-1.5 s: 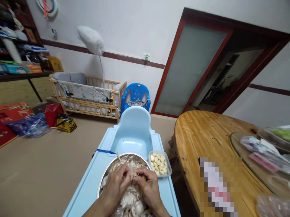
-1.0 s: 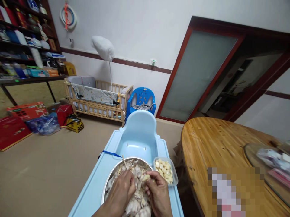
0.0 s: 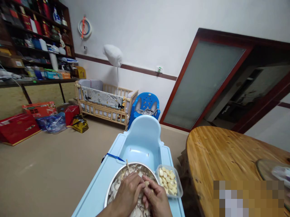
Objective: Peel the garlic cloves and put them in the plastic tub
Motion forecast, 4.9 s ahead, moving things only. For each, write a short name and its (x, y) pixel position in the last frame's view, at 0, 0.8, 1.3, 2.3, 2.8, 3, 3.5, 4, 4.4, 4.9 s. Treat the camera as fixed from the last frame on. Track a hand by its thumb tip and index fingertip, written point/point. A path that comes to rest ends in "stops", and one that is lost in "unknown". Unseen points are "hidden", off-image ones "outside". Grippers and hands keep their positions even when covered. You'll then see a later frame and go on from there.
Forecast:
garlic clove: (147, 183) (143, 187) (143, 187) (146, 184) (150, 181) (151, 181) (143, 188) (144, 189) (143, 183) (149, 181)
left hand: (141, 181)/(144, 189) (140, 185)/(141, 193) (138, 183)/(140, 191) (140, 186)/(144, 190) (135, 183)/(139, 189) (135, 183)/(139, 189) (138, 185)/(141, 190) (138, 187)/(142, 193) (138, 181)/(140, 189) (136, 181)/(139, 188)
right hand: (144, 185)/(141, 175) (142, 188)/(140, 192) (142, 189)/(140, 188) (146, 187)/(146, 181) (148, 182)/(148, 181) (150, 180)/(149, 180) (141, 188)/(142, 185) (142, 187)/(144, 184) (144, 188)/(143, 179) (152, 178)/(147, 179)

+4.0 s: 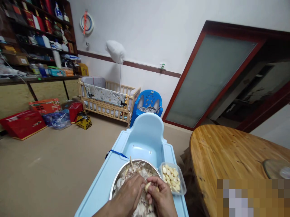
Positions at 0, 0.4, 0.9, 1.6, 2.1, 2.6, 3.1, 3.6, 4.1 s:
garlic clove: (148, 186) (147, 180) (153, 178) (156, 180) hidden hidden hidden hidden hidden
garlic clove: hidden hidden hidden hidden hidden (154, 187) (146, 183) (145, 184) hidden
left hand: (142, 184)/(146, 190) (142, 178)/(144, 185) (141, 178)/(144, 185) (142, 182)/(146, 185) (141, 181)/(145, 186) (148, 190)/(153, 190) (141, 181)/(145, 186) (143, 185)/(146, 191) (141, 185)/(142, 194)
right hand: (147, 184)/(148, 180) (148, 184)/(147, 176) (156, 175)/(151, 176) (158, 179)/(156, 176) (182, 175)/(179, 170) (164, 175)/(155, 173) (148, 186)/(146, 178) (151, 190)/(145, 179) (151, 195)/(143, 182)

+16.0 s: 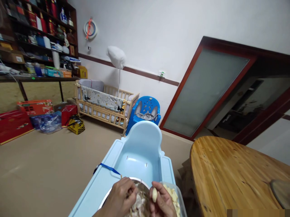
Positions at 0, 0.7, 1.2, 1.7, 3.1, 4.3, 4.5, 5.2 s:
left hand: (133, 187)/(132, 196) (134, 192)/(136, 199) (137, 186)/(138, 192) (134, 189)/(139, 191) (135, 197)/(137, 197) (140, 200)/(143, 197) (141, 203)/(141, 201) (138, 204)/(140, 198)
right hand: (157, 195)/(153, 185) (181, 189)/(178, 188) (137, 204)/(135, 194) (141, 201)/(138, 205) (140, 198)/(136, 198) (144, 202)/(140, 200) (145, 206)/(140, 204) (142, 206)/(137, 204)

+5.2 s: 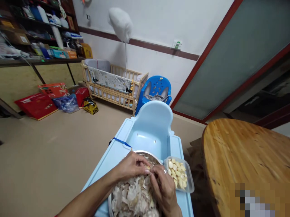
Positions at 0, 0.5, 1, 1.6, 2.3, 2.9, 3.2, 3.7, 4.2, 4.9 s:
garlic clove: (148, 168) (148, 168) (148, 162) (148, 170) (149, 172) (150, 168) (152, 168) (151, 169) (153, 168) (157, 166)
left hand: (150, 173)/(151, 168) (152, 172)/(151, 168) (150, 166)/(151, 163) (150, 168)/(155, 173) (148, 171)/(150, 176) (149, 167)/(151, 169) (149, 166)/(152, 169) (145, 166)/(147, 172) (148, 167)/(148, 176) (152, 168)/(154, 179)
right hand: (153, 174)/(149, 172) (152, 175)/(148, 177) (147, 179)/(147, 186) (151, 173)/(148, 173) (154, 175)/(151, 180) (149, 173)/(150, 171) (151, 169)/(150, 170) (151, 170)/(150, 170) (154, 168)/(149, 166) (158, 164)/(155, 164)

